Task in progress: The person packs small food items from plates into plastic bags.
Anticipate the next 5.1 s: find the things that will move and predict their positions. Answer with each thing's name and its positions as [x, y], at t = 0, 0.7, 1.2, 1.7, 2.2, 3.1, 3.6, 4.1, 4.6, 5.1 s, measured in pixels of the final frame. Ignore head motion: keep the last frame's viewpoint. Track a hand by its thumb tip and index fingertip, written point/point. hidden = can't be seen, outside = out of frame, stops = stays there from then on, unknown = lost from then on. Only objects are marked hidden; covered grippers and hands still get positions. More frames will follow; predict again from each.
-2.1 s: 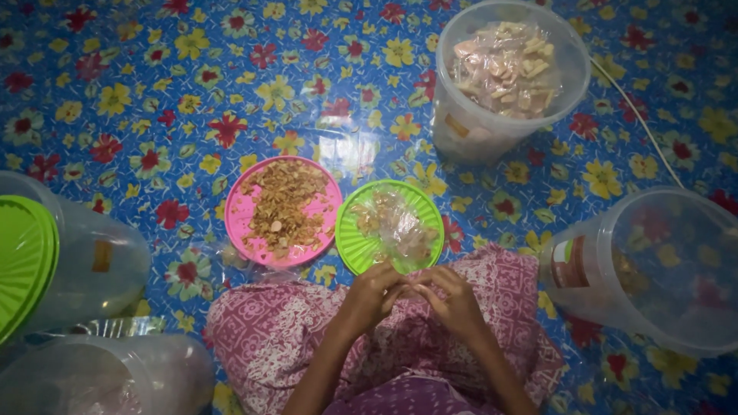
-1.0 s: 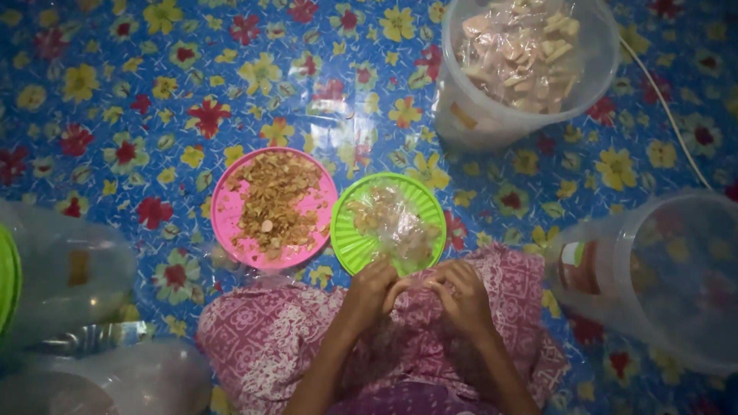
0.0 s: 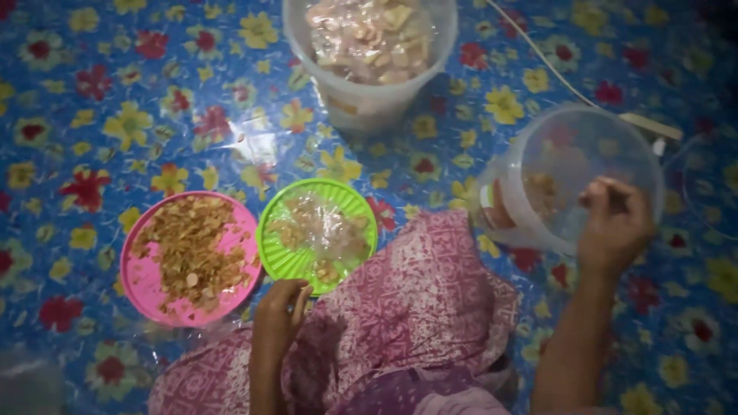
small clear plastic snack bag: hidden hidden hidden hidden [305, 214] [315, 256] [320, 261] [329, 245] [328, 240] [334, 253]
left hand: [309, 290]/[307, 285] [298, 307]/[296, 308] [280, 268]/[279, 266] [316, 207]/[319, 191] [301, 219]/[301, 213] [312, 263]/[306, 250] [310, 274]/[304, 261] [312, 259]/[303, 239] [333, 240]/[332, 238] [321, 254]/[318, 262]
right hand: [594, 183]/[597, 184] [571, 189]/[568, 180] [476, 219]/[473, 214] [411, 239]/[407, 233] [404, 243]/[398, 239] [335, 263]/[330, 246] [334, 264]/[338, 257] [348, 235]/[349, 228] [336, 244]/[337, 237] [343, 259]/[349, 257]

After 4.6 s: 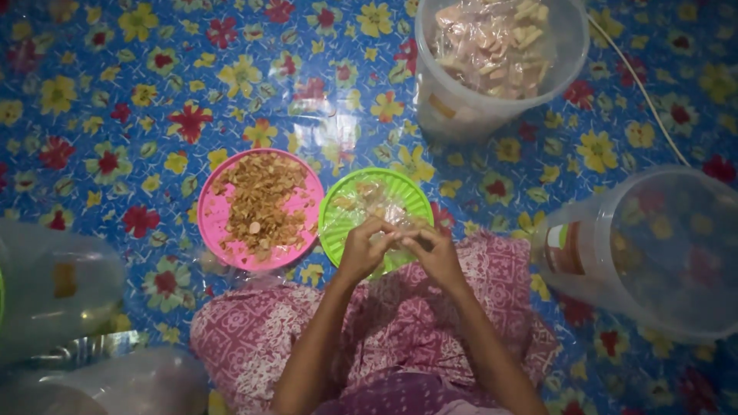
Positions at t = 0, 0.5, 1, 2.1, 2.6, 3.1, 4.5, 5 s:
small clear plastic snack bag: [394, 234] [398, 248] [423, 254] hidden hidden hidden hidden hidden
small clear plastic snack bag: hidden hidden hidden hidden hidden [378, 234] [366, 240] [375, 262]
left hand: [399, 236]/[399, 233] [387, 245]/[382, 251] [359, 250]/[365, 236] [321, 243]/[318, 230] [329, 239]/[323, 237] [346, 239]/[343, 235] [323, 250]/[324, 249] [369, 267]/[365, 268]
right hand: [401, 240]/[403, 234] [404, 256]/[409, 256] [448, 259]/[452, 257] [645, 252]/[652, 242] [500, 237]/[500, 230] [406, 249]/[403, 236] [397, 262]/[398, 254] [377, 269]/[382, 256]

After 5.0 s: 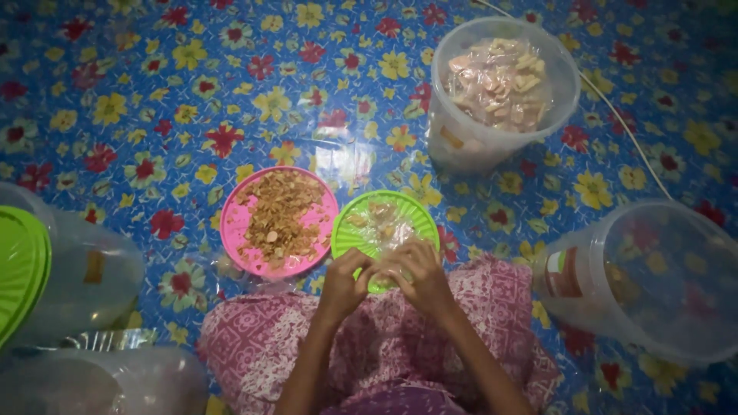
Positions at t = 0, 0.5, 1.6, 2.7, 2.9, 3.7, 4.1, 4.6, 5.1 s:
small clear plastic snack bag: [384, 264] [383, 260] [386, 267] [391, 276] [390, 272] [387, 259] [400, 257] [500, 249] hidden
left hand: [379, 268]/[374, 269] [382, 258]/[373, 264] [381, 267]/[373, 270] [379, 279]/[365, 285] [377, 277]/[364, 282] [378, 264]/[368, 270] [380, 263]/[368, 270] [379, 276]/[370, 274] [352, 281]/[347, 286]
right hand: [386, 271]/[391, 260] [386, 259]/[395, 260] [389, 271]/[395, 258] [405, 280]/[412, 276] [403, 277]/[409, 273] [399, 263]/[405, 261] [414, 260]/[418, 259] [534, 253]/[534, 260] [672, 269]/[681, 262]

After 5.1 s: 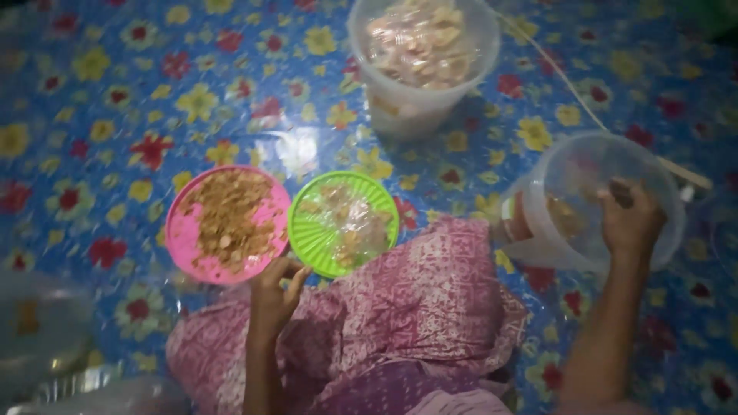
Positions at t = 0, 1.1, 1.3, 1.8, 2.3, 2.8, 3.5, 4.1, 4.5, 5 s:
small clear plastic snack bag: hidden [348, 226] [353, 233] [344, 231] [336, 245] [338, 250] [341, 246] [340, 229] [339, 231] [344, 238]
left hand: [308, 270]/[303, 276] [374, 244]/[375, 231] [363, 243]/[362, 240] [348, 242]/[345, 234] [329, 250]/[329, 255] [310, 256]/[309, 268] [337, 250]/[334, 262] [317, 232]/[314, 245] [335, 233]/[336, 245] [328, 240]/[321, 257]
right hand: [607, 192]/[613, 184] [417, 236]/[414, 231] [406, 238]/[404, 227] [350, 236]/[351, 231] [342, 251]/[349, 248] [371, 242]/[371, 235] [349, 252]/[350, 249] [365, 226]/[364, 223] [350, 244]/[345, 237] [361, 242]/[362, 242]

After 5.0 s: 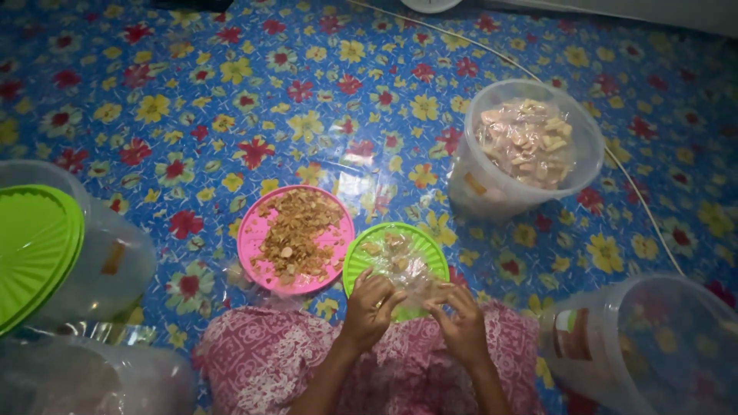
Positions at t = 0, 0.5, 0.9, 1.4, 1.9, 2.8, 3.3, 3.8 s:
small clear plastic snack bag: [415, 295] [416, 320] [496, 308] hidden hidden hidden hidden hidden
small clear plastic snack bag: hidden hidden hidden hidden [402, 288] [415, 287] [418, 304] [423, 318]
left hand: [403, 292]/[389, 306] [405, 318]/[399, 327] [387, 319]/[380, 308] [355, 300]/[354, 303] [401, 291]/[403, 282] [403, 291]/[401, 287] [411, 312]/[406, 315] [400, 330]/[405, 334]
right hand: [427, 305]/[428, 305] [422, 328]/[422, 313] [516, 319]/[518, 319] [638, 340]/[670, 331] [566, 311]/[570, 304] [446, 305]/[451, 284] [422, 320]/[420, 312] [433, 329]/[436, 328]

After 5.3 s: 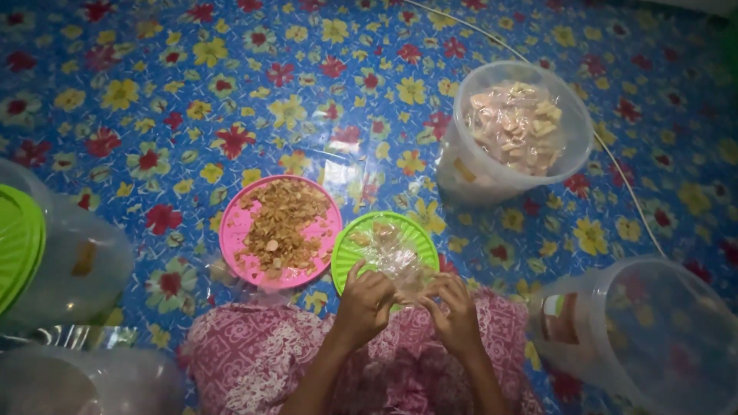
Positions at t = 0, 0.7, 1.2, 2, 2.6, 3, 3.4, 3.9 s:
small clear plastic snack bag: [409, 288] [408, 284] [411, 300] [473, 307] hidden hidden hidden hidden
left hand: [393, 294]/[389, 301] [391, 294]/[388, 297] [392, 306]/[392, 315] [398, 320]/[386, 313] [364, 292]/[355, 297] [363, 286]/[359, 287] [394, 280]/[382, 264] [394, 280]/[392, 275]
right hand: [420, 299]/[423, 298] [420, 301]/[422, 284] [420, 314]/[422, 308] [498, 312]/[499, 313] [639, 329]/[658, 319] [583, 305]/[588, 298] [503, 295]/[506, 288] [481, 300]/[481, 290]

